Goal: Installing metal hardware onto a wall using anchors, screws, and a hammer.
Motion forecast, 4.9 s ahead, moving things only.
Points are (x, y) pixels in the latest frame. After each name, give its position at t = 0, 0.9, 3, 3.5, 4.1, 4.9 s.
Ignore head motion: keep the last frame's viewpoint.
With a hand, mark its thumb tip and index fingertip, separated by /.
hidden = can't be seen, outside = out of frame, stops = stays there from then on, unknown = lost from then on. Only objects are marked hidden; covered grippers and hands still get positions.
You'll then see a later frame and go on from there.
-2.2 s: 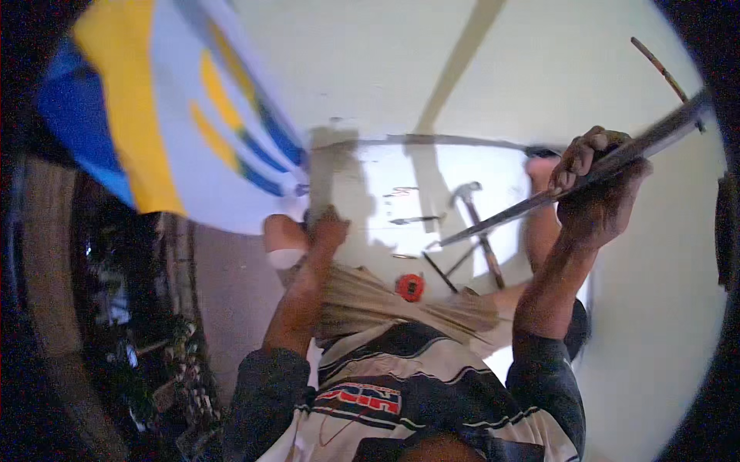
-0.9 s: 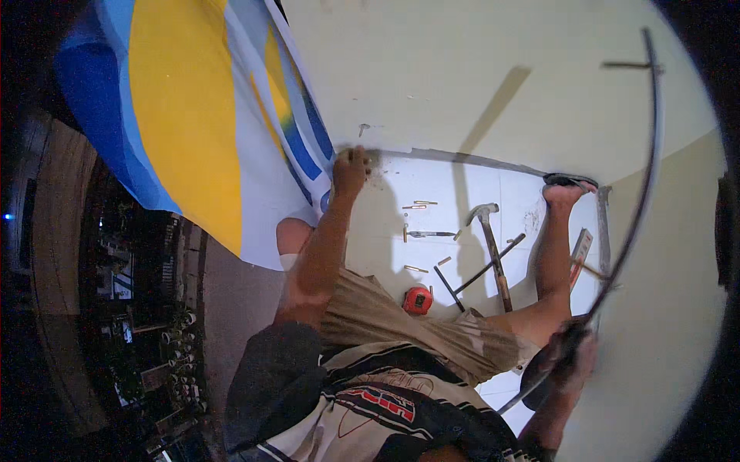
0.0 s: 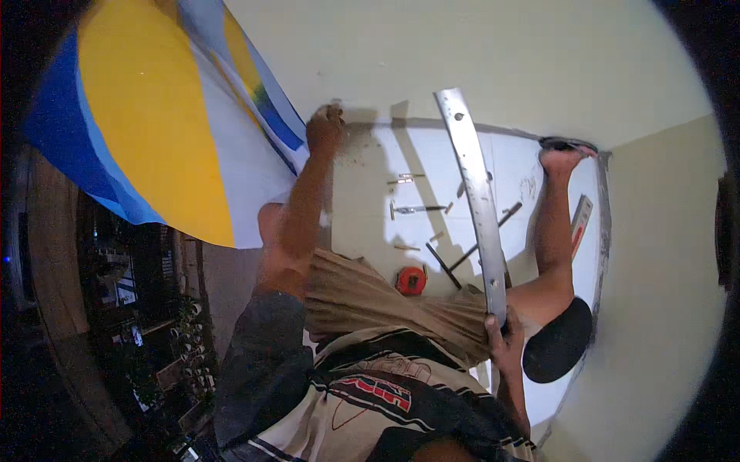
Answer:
long metal bar with holes: (486, 225) (477, 231) (470, 232) (475, 246) (474, 232) (473, 228)
left hand: (337, 108)/(338, 113) (349, 173)/(344, 174) (328, 109)/(333, 111) (386, 207)/(384, 204) (387, 197)/(384, 190) (393, 206)/(389, 200)
right hand: (491, 318)/(493, 311) (484, 309)/(484, 308) (481, 305)/(483, 305) (481, 299)/(487, 301) (476, 284)/(489, 283) (472, 280)/(487, 262)

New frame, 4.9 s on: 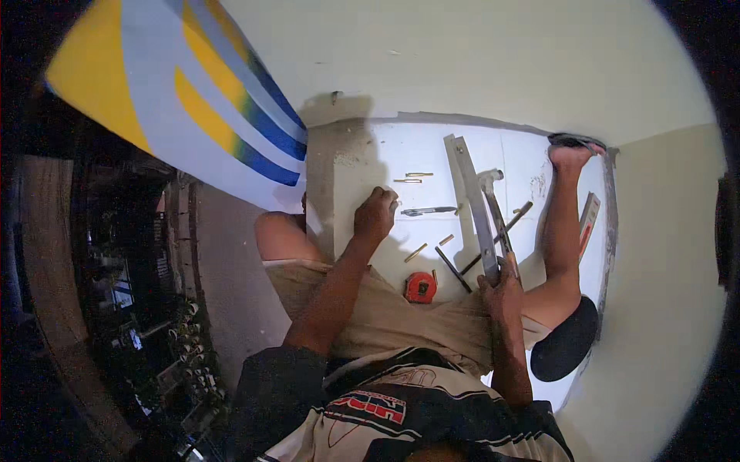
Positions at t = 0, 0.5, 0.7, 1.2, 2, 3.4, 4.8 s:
long metal bar with holes: (482, 225) (469, 225) (468, 219) (455, 194) stops
left hand: (396, 204)/(392, 198) (398, 203)/(396, 197) (398, 204)/(396, 197) (343, 128)/(342, 129) (331, 115)/(333, 117) (337, 117)/(337, 116) (319, 119)/(323, 117)
right hand: (484, 281)/(498, 262) (476, 276)/(491, 260) (473, 266)/(491, 249) (365, 131)/(365, 130) (341, 109)/(339, 117) (344, 109)/(344, 117) (334, 114)/(333, 119)

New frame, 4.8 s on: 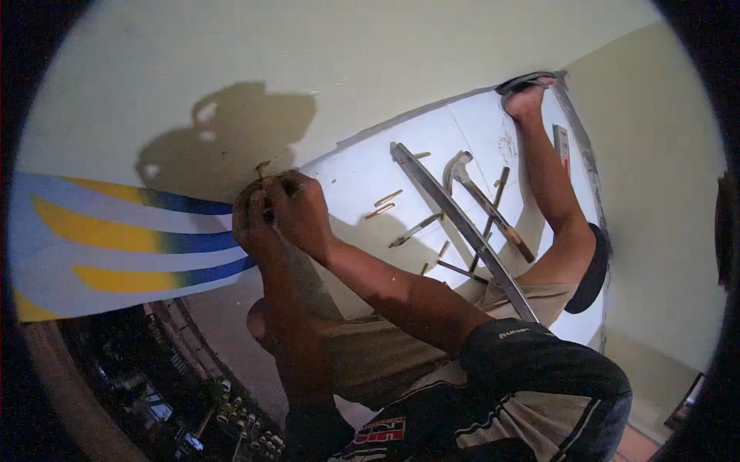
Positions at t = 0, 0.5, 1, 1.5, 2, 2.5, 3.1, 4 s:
claw hammer with wooden handle: (488, 206) (488, 206) (488, 206) (487, 201) (497, 169) (430, 191) (374, 200) (359, 206)
brass anchor bolt: (262, 172) (270, 169) (276, 164) (268, 167) (270, 167) (273, 163) (278, 164) (284, 160)
left hand: (260, 192)/(263, 186) (269, 187)/(265, 179) (271, 184)/(276, 178) (273, 173)/(277, 178) (272, 169)/(280, 179) (276, 168)/(282, 180) (250, 173)/(280, 166) (245, 176)/(278, 163)
right hand: (274, 182)/(275, 186) (282, 171)/(274, 184) (295, 168)/(292, 182) (477, 194)/(486, 184) (494, 175)/(499, 174) (425, 194)/(431, 179) (368, 207)/(361, 184) (364, 214)/(331, 201)

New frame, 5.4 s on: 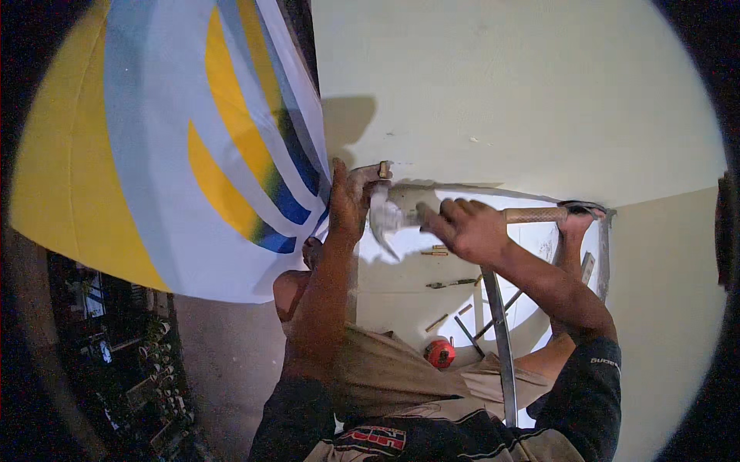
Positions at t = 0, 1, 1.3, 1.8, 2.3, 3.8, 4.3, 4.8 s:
claw hammer with wooden handle: (457, 217) (521, 260) (516, 265) (522, 258) (463, 233) (445, 251) (459, 205) (460, 216)
left hand: (336, 162)/(382, 167) (380, 171)/(380, 177) (365, 166)/(376, 171) (368, 165)/(381, 170) (363, 166)/(383, 168) (340, 165)/(384, 169) stops
right hand: (440, 231)/(425, 208) (517, 261)/(521, 258) (512, 265)/(517, 260) (514, 261)/(519, 260) (443, 243)/(437, 216) (431, 258)/(407, 235) (437, 240)/(426, 215) (433, 225)/(428, 200)

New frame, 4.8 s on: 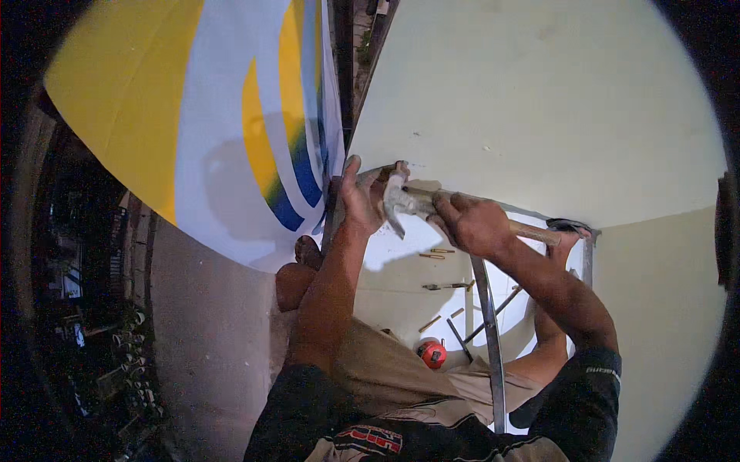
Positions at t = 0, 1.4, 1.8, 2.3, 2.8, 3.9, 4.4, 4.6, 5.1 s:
claw hammer with wooden handle: (462, 214) (466, 213) (466, 198) (459, 215) (465, 205) (465, 201) (465, 215) (463, 210) (468, 201)
right hand: (437, 220)/(434, 196) (449, 227)/(437, 207) (454, 213)/(444, 193) (451, 222)/(438, 204) (449, 215)/(444, 195) (443, 219)/(442, 199) (446, 224)/(437, 204) (447, 221)/(441, 200) (443, 213)/(445, 192)

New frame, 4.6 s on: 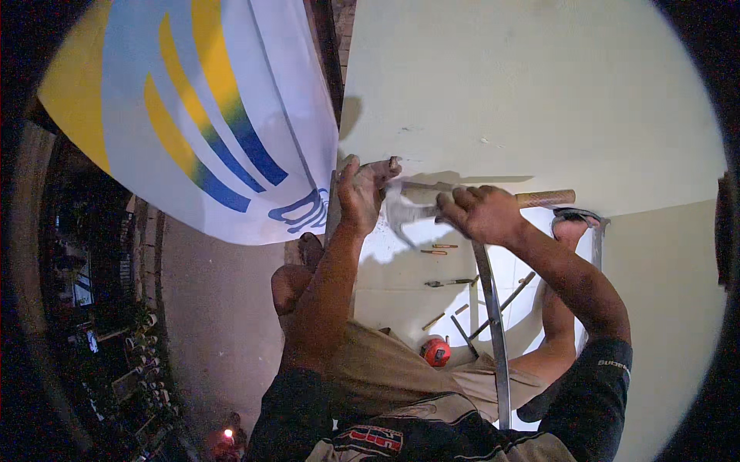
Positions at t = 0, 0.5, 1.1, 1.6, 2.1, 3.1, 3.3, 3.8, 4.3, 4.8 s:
claw hammer with wooden handle: (468, 208) (474, 199) (472, 203) (466, 216) (475, 203) (518, 250) (522, 268) (514, 270) (520, 270) (516, 277)
left hand: (352, 159)/(393, 160) (349, 158)/(390, 160) (350, 159)/(392, 163) (351, 158)/(392, 161) (348, 156)/(391, 160) (398, 166)/(396, 178) (390, 163)/(397, 172) (378, 163)/(383, 170) (384, 161)/(396, 171) (386, 161)/(400, 174)
right hand: (452, 220)/(445, 198) (447, 212)/(448, 189) (446, 215)/(445, 192) (446, 226)/(444, 203) (448, 216)/(450, 194) (509, 253)/(514, 247) (517, 267)/(521, 269) (507, 267)/(511, 267) (511, 246)/(520, 241) (418, 164)/(402, 175)

